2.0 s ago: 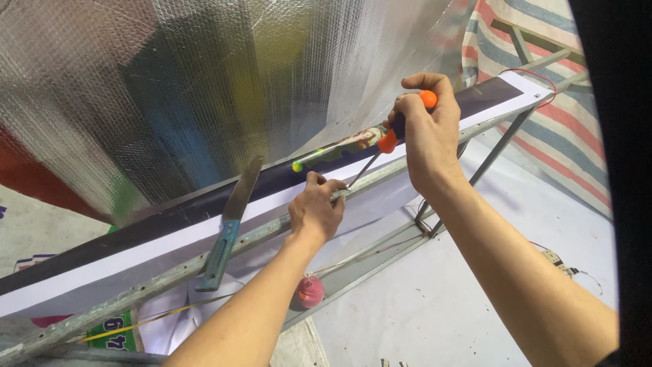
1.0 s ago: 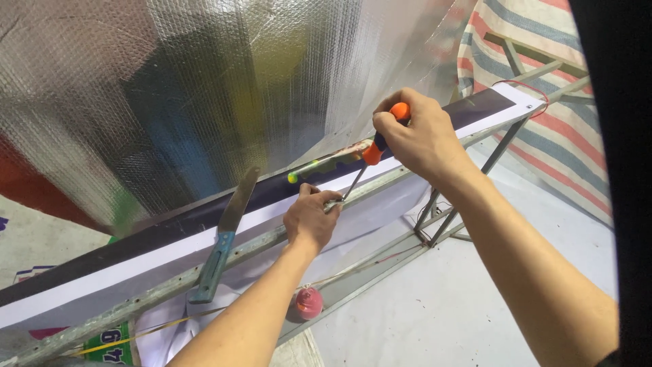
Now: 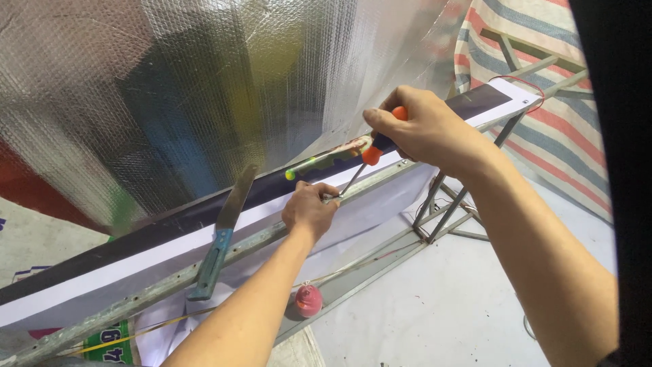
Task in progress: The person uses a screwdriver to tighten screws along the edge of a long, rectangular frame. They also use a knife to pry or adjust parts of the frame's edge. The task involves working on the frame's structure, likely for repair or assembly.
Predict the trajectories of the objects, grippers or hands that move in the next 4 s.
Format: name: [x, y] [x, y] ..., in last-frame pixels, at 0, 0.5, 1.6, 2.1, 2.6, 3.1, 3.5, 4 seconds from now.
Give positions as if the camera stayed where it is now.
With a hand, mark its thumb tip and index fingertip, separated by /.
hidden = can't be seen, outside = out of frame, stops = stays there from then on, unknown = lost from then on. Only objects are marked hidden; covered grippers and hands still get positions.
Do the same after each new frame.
left hand: [332, 208]/[338, 198] [332, 208]/[336, 194] [330, 209]/[336, 197] [329, 210]/[336, 199] [330, 207]/[336, 197] [339, 202]/[341, 194] [333, 197]/[340, 194] [331, 195]/[337, 196]
right hand: [371, 113]/[381, 120] [365, 111]/[384, 123] [360, 142]/[353, 134] [379, 144]/[376, 135] [378, 142]/[388, 135] [388, 140]/[388, 124] [405, 149]/[395, 132] [395, 132]/[386, 114]

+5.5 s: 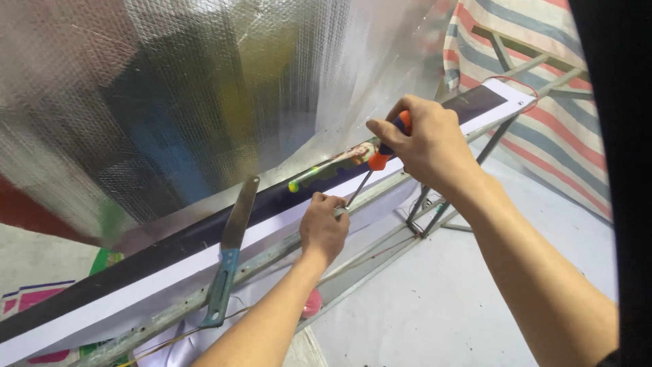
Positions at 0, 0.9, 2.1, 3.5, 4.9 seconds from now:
orange and dark blue screwdriver: [379, 160] [369, 164] [360, 164] [392, 172] [384, 174]
right hand: [376, 123]/[387, 124] [357, 135]/[368, 130] [366, 136]/[375, 120] [413, 138]/[423, 131] [401, 143]/[403, 117]

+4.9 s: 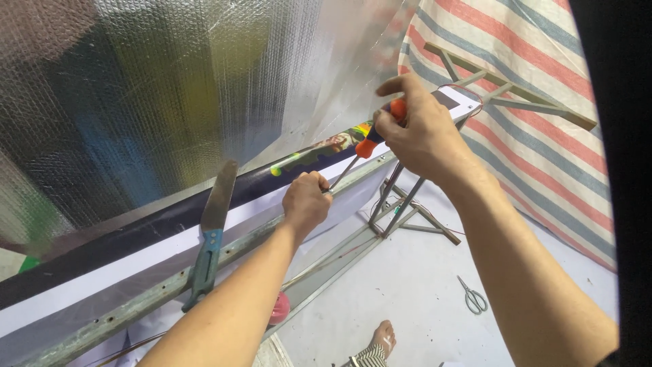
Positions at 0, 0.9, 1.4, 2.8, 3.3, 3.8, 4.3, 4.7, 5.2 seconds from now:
orange and dark blue screwdriver: [367, 147] [362, 147] [363, 144] [360, 148] [362, 147] [364, 152] [396, 141] [379, 141] [378, 142]
right hand: [384, 115]/[383, 93] [371, 120]/[366, 114] [374, 110]/[390, 102] [365, 116]/[378, 108] [367, 112]/[370, 109] [370, 126]/[367, 125] [418, 104]/[425, 100] [400, 106]/[406, 103] [394, 108]/[398, 101]

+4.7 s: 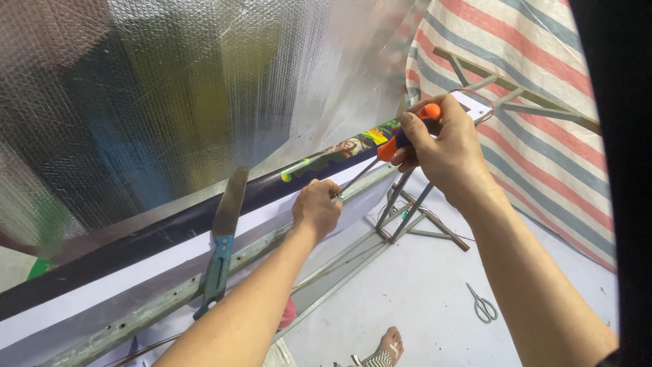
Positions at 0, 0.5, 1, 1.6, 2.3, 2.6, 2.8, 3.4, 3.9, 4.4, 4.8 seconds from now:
orange and dark blue screwdriver: [388, 150] [386, 151] [382, 151] [382, 152] [381, 152] [381, 152] [380, 153] [365, 157] [370, 145] [377, 149] [377, 145]
right hand: [410, 115]/[415, 112] [403, 117]/[407, 110] [398, 116]/[404, 109] [398, 117]/[403, 108] [398, 118]/[403, 109] [397, 117]/[403, 109] [394, 119]/[399, 110] [362, 125]/[376, 119] [371, 110]/[374, 110] [378, 112]/[401, 114] [383, 113]/[393, 106]

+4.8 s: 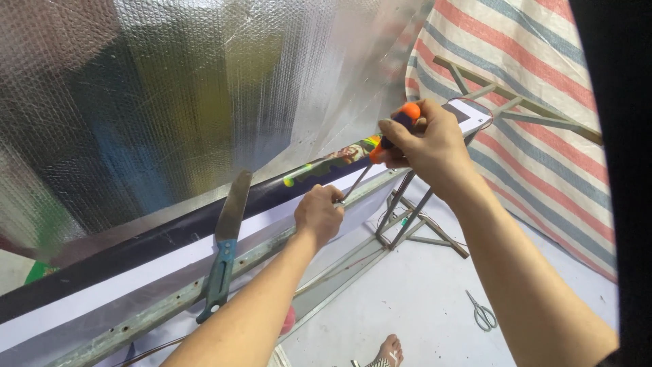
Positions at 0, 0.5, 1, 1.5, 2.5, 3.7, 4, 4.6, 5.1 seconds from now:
right hand: [386, 121]/[396, 114] [386, 115]/[397, 113] [386, 121]/[396, 121] [383, 130]/[389, 121] [401, 138]/[401, 118] [394, 129]/[396, 117] stops

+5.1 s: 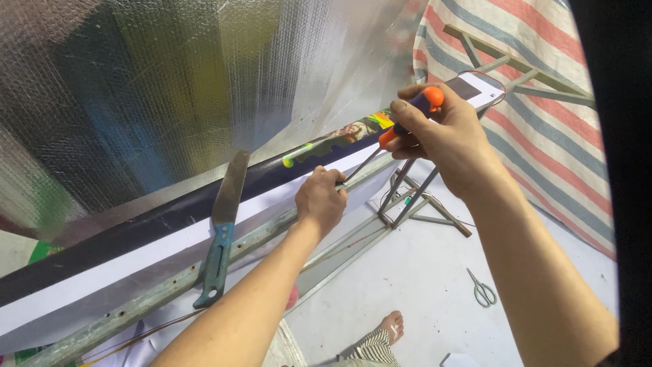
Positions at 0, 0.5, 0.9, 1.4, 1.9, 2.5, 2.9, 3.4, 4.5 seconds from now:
right hand: [396, 103]/[401, 92] [391, 107]/[392, 92] [393, 107]/[391, 86] [395, 100]/[402, 98] [396, 105]/[401, 100] [404, 105]/[404, 83] [406, 103]/[405, 83] [386, 102]/[397, 94] [387, 112]/[390, 103]

